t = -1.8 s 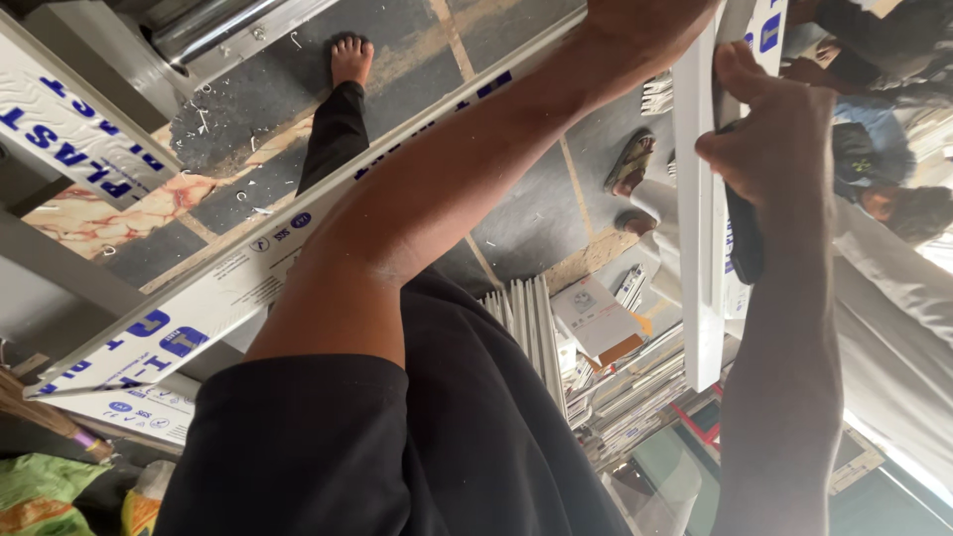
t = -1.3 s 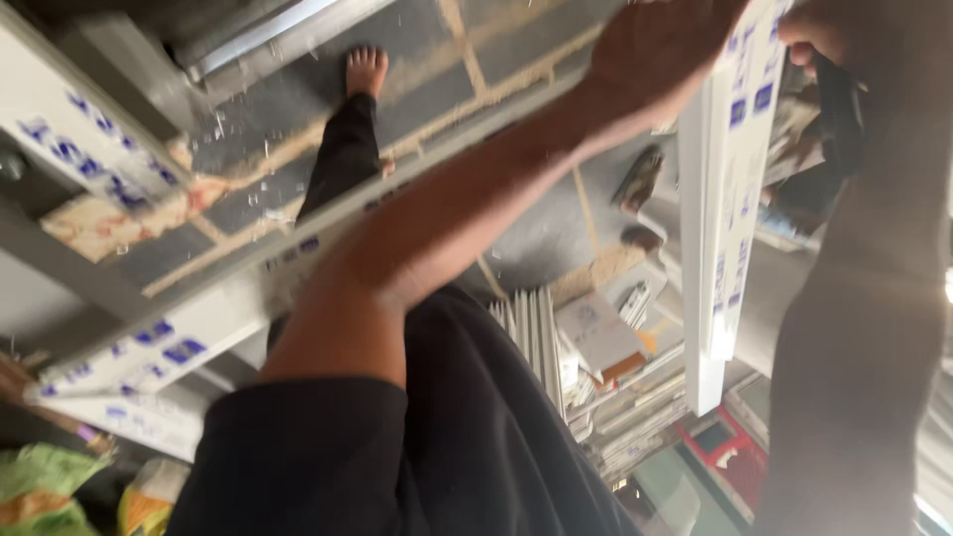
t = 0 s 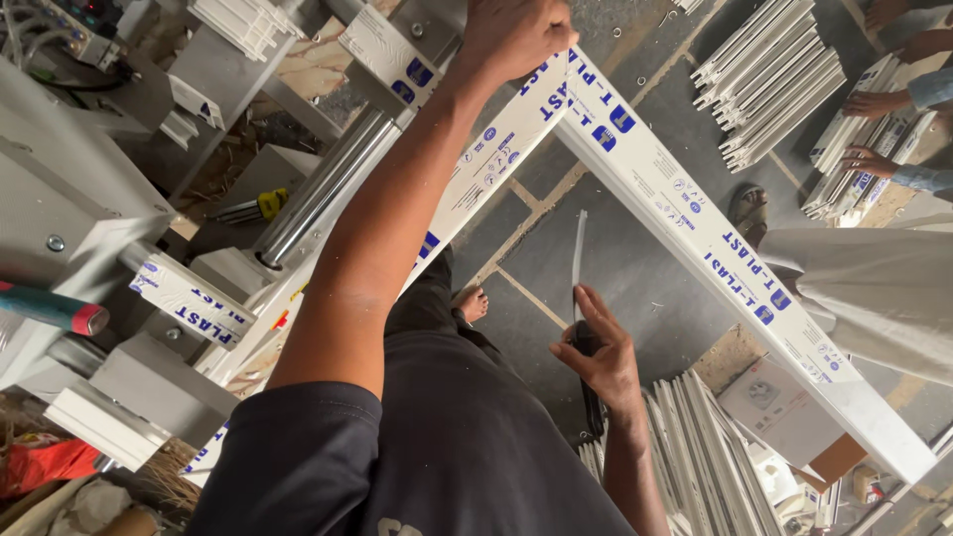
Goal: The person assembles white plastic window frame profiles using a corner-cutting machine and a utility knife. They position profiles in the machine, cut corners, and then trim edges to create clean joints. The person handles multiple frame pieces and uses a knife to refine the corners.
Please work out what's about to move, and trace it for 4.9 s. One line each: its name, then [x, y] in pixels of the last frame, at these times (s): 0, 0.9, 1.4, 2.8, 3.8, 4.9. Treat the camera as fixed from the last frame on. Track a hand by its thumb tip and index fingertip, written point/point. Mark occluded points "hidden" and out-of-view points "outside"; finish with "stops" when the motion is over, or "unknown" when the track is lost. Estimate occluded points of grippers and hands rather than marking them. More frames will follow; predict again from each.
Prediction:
white plastic window frame: [424, 250] [431, 253] [430, 246] [336, 302] [292, 357] [248, 390]
long knife with black handle: [581, 316] [586, 285] [596, 296] [376, 356] [377, 361] [391, 333]
left hand: [574, 36]/[564, 34] [572, 59]/[581, 48] [593, 24]/[592, 18] [335, 407]/[243, 415] [315, 383]/[250, 394] [336, 405]/[235, 405]
right hand: [556, 346]/[580, 291] [568, 302]/[592, 255] [576, 292]/[580, 246] [418, 359]/[380, 356] [413, 378]/[368, 364] [434, 364]/[388, 332]

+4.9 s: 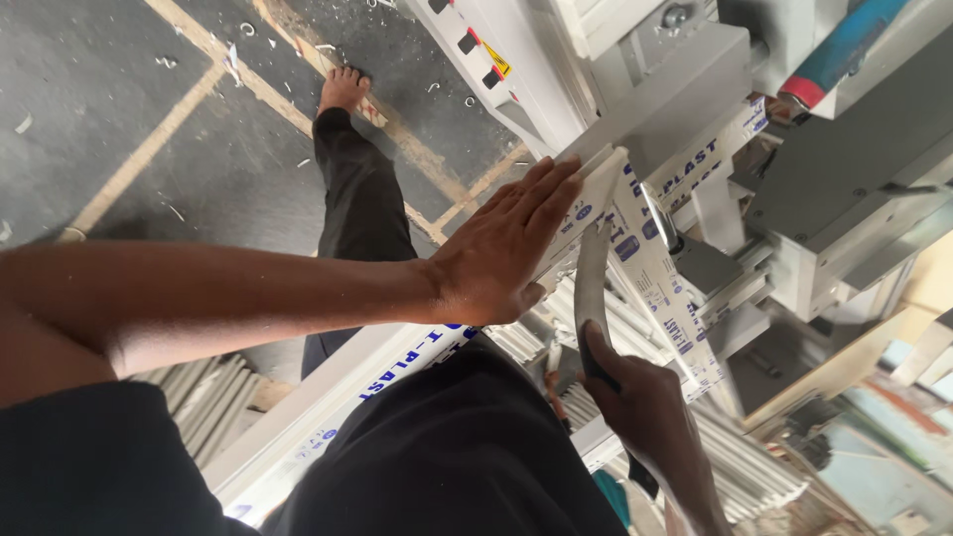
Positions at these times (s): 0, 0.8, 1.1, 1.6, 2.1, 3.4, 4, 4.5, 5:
white plastic window frame: [658, 280] [659, 289] [659, 284] [663, 296] [660, 292] [654, 286] [658, 304] stops
long knife with black handle: [593, 331] [590, 327] [586, 326] [597, 309] [600, 314] [732, 194] [598, 307] [597, 304] [605, 301]
left hand: [545, 291]/[573, 175] [540, 288]/[569, 184] [542, 285]/[567, 183] [544, 281]/[574, 182] [549, 288]/[576, 188] [559, 272]/[583, 169] [587, 136]/[593, 88] [569, 148]/[586, 66] [567, 163]/[588, 69]
right hand: [580, 382]/[588, 322] [576, 382]/[587, 320] [573, 384]/[586, 323] [576, 359]/[599, 305] [585, 367]/[599, 298] [680, 261]/[738, 186] [566, 334]/[606, 293] [564, 333]/[606, 293] [570, 327]/[614, 288]

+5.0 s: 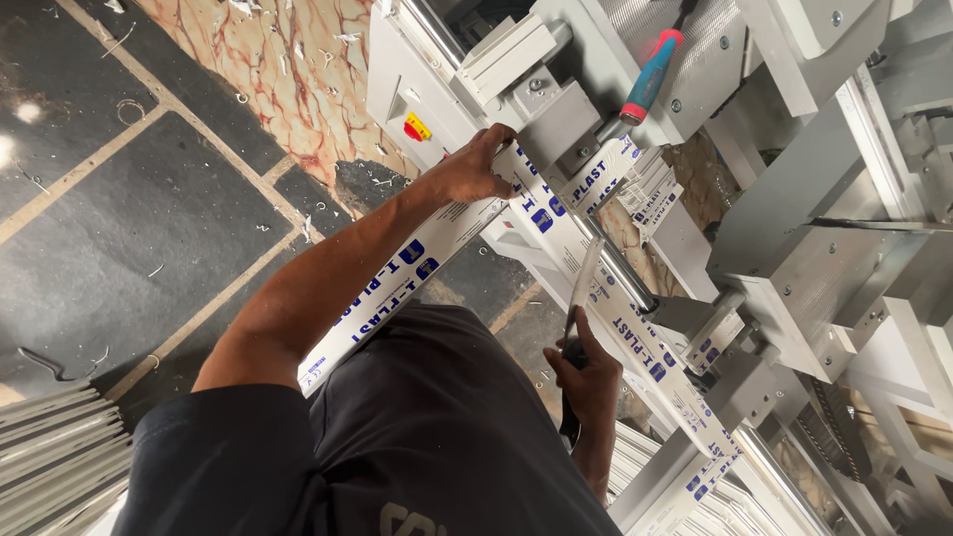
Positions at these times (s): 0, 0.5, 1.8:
long knife with black handle: [573, 323] [568, 322] [673, 215]
left hand: [510, 196]/[514, 139] [512, 199]/[512, 140] [506, 215]/[520, 171]
right hand: [546, 354]/[579, 310] [542, 355]/[575, 312] [701, 251]/[702, 240]

